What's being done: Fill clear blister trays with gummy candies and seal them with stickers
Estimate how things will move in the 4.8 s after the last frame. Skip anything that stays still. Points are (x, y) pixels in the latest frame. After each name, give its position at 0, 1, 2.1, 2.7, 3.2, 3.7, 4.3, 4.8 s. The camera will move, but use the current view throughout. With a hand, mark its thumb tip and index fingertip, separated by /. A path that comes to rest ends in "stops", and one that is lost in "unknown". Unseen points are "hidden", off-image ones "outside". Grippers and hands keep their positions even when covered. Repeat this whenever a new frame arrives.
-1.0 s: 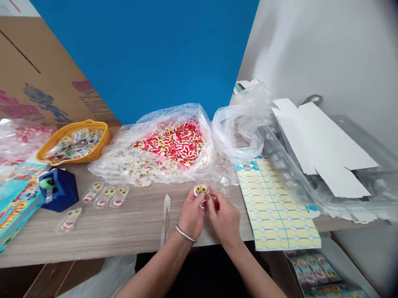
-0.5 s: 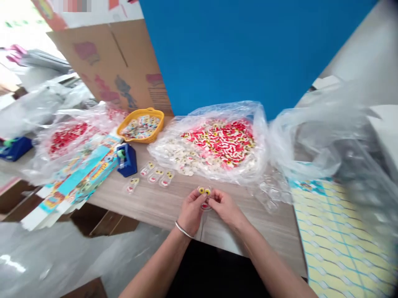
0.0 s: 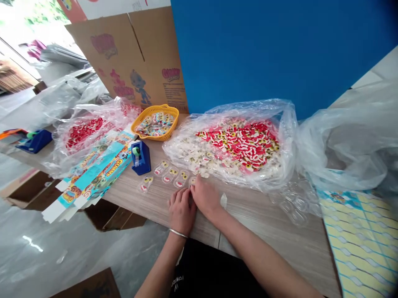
clear blister tray: hidden (290, 212) (242, 196) (241, 198) (241, 196) (242, 197) (245, 196) (250, 199)
red mouth gummy: hidden hidden (247, 184) (241, 191) (240, 190) (242, 190) (245, 190) (250, 191)
yellow eyes gummy: hidden hidden hidden hidden hidden (254, 166) (248, 201) (254, 205)
left hand: (195, 199)/(194, 189) (296, 216)/(288, 210) (238, 181)/(247, 187) (245, 190)/(245, 188) (237, 184)/(247, 189) (238, 183)/(248, 190) (240, 182)/(252, 189) (258, 205)/(256, 192)
right hand: (195, 185)/(199, 177) (292, 233)/(285, 225) (249, 183)/(248, 182) (259, 170)/(255, 169) (259, 165)/(256, 161) (256, 166)/(254, 165) (256, 197)/(253, 201) (258, 206)/(254, 202)

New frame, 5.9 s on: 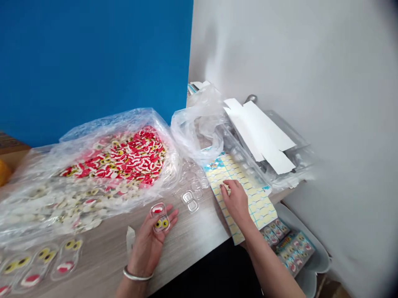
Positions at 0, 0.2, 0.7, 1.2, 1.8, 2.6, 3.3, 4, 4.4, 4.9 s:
clear blister tray: (160, 218) (165, 217) (171, 215) (169, 209) (182, 228) (114, 251) (89, 248) stops
clear blister tray: hidden hidden hidden hidden hidden hidden (186, 208) (140, 214) (136, 201) (139, 196)
red mouth gummy: (158, 210) (163, 210) (168, 209) (166, 204) (184, 218) (120, 241) (95, 238) stops
yellow eyes gummy: (162, 223) (166, 223) (173, 221) (170, 215) (182, 235) (112, 262) (88, 255) stops
clear plastic tray cover: hidden hidden hidden (206, 143) (188, 219) (113, 253) hidden hidden hidden hidden
left hand: (163, 214)/(163, 207) (168, 212)/(168, 206) (173, 209)/(174, 204) (169, 204)/(170, 200) (174, 213)/(191, 211) (117, 264)/(105, 247) (129, 250)/(126, 237) (142, 203)/(144, 202) (135, 194)/(138, 192) (139, 191)/(143, 188)
right hand: (223, 186)/(222, 184) (227, 185)/(227, 184) (219, 156)/(216, 155) (209, 142)/(207, 143) (193, 222)/(194, 222) (124, 236)/(121, 237) (178, 218)/(181, 212) (162, 199)/(156, 199) (153, 173)/(153, 175) (156, 162)/(157, 164)

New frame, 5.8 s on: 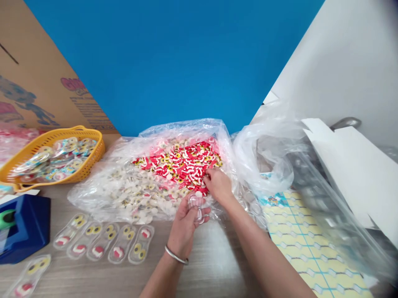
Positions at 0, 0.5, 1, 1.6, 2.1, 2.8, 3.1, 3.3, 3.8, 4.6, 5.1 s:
clear blister tray: (197, 209) (197, 209) (199, 210) (198, 214) (194, 212) (196, 211) (202, 219) (211, 227) (234, 251) (243, 242) (244, 236)
yellow eyes gummy: hidden (213, 175) (209, 178) (196, 204) (194, 203) (195, 204) (202, 209) (212, 218) (233, 239) (243, 232) (244, 226)
red mouth gummy: hidden hidden hidden hidden hidden (209, 189) (203, 227) (210, 237) (234, 262) (243, 252) (243, 245)
left hand: (200, 202)/(195, 193) (199, 203)/(196, 195) (199, 201)/(197, 193) (201, 206)/(199, 196) (196, 205)/(196, 198) (197, 203)/(195, 197) (198, 207)/(203, 201) (214, 223)/(211, 209) (241, 248)/(232, 228) (249, 240)/(240, 223) (251, 234)/(239, 217)
right hand: (207, 176)/(206, 178) (215, 177)/(212, 179) (211, 182)/(210, 183) (206, 205)/(197, 202) (202, 220)/(196, 213) (214, 192)/(213, 192) (212, 226)/(207, 227) (215, 238)/(211, 239) (286, 252)/(278, 248) (305, 239)/(299, 240) (283, 178)/(274, 174)

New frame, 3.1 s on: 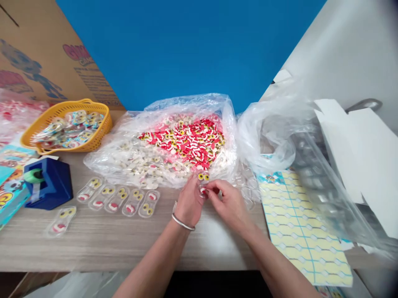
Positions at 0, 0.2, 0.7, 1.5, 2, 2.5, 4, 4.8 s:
clear blister tray: (203, 185) (210, 192) (227, 211) (234, 206) (235, 202) (229, 198) (240, 202) (242, 226)
yellow eyes gummy: (203, 176) (211, 184) (226, 202) (234, 198) (234, 194) (229, 190) (239, 193) (243, 215)
red mouth gummy: (203, 191) (209, 199) (227, 219) (234, 213) (235, 208) (229, 203) (240, 210) (242, 234)
clear plastic tray cover: hidden hidden hidden hidden hidden (264, 128) (287, 164) (245, 224)
left hand: (200, 174)/(205, 170) (213, 187)/(211, 178) (236, 210)/(229, 195) (243, 205)/(237, 193) (245, 200)/(237, 188) (239, 194)/(229, 183) (251, 200)/(240, 187) (241, 209)/(247, 209)
right hand: (211, 191)/(207, 191) (213, 200)/(210, 202) (276, 217)/(269, 214) (296, 210)/(289, 211) (284, 157)/(276, 154) (263, 136)/(264, 131) (291, 170)/(290, 166) (255, 219)/(246, 210)

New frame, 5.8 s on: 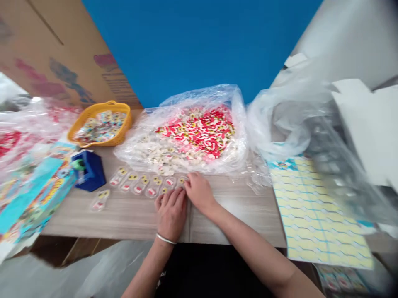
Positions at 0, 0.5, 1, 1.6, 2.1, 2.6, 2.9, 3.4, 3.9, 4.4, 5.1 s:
clear blister tray: hidden hidden (214, 182) (204, 166) (204, 166) (208, 167) (208, 164) (213, 164) (220, 169) (233, 190) (227, 183)
empty clear blister tray: hidden hidden hidden hidden hidden hidden hidden hidden hidden (259, 182) (236, 187)
red mouth gummy: (196, 198) (179, 191) stops
yellow eyes gummy: hidden hidden hidden hidden (210, 147) (208, 161) (207, 159) (211, 159) (220, 164) (234, 184) (227, 176)
left hand: (186, 200)/(189, 191) (211, 200)/(212, 191) (221, 182)/(218, 180) (208, 161)/(205, 160) (207, 160)/(205, 160) (207, 159)/(209, 158) (211, 157)/(212, 159) (213, 155)/(214, 156) (221, 162)/(222, 161) (236, 181)/(235, 182) (224, 174)/(227, 172)
right hand: (186, 182)/(185, 181) (241, 187)/(236, 186) (226, 193)/(219, 192) (215, 150)/(211, 150) (211, 148)/(209, 149) (212, 160)/(212, 163) (229, 141)/(225, 142) (224, 148)/(222, 149) (226, 179)/(221, 174) (269, 179)/(269, 175) (248, 182)/(251, 187)

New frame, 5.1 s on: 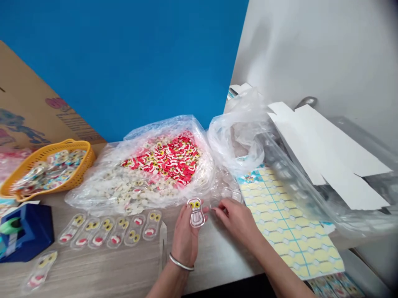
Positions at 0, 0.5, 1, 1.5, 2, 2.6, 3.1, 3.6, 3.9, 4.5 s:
clear blister tray: (196, 213) (183, 188) (179, 188) (205, 196) (216, 196) (216, 198) (218, 235) (177, 240) (166, 222) (170, 223)
empty clear blister tray: (212, 211) (219, 217) (219, 217) (219, 217) (219, 217) (219, 217) (219, 217) (219, 217) (219, 217) (211, 223)
yellow eyes gummy: (195, 204) (181, 183) (178, 182) (205, 190) (214, 189) (216, 192) (219, 227) (180, 233) (168, 217) (173, 216)
red mouth gummy: hidden (193, 150) (187, 170) (204, 202) (216, 204) (216, 206) (215, 244) (173, 248) (171, 241) (168, 230)
clear plastic tray cover: hidden hidden hidden hidden (237, 151) (247, 159) (218, 231) (178, 237) hidden hidden
left hand: (191, 204)/(196, 200) (177, 183)/(182, 180) (176, 183)/(183, 180) (207, 192)/(208, 188) (214, 195)/(213, 189) (208, 191)/(214, 192) (222, 231)/(223, 220) unknown
right hand: (218, 206)/(221, 211) (195, 153)/(191, 153) (193, 173)/(190, 173) (209, 215)/(206, 209) (239, 155)/(241, 150) (249, 162)/(243, 159) (219, 214)/(211, 217) (186, 225)/(182, 225) (174, 211)/(172, 212) (211, 239)/(210, 240)

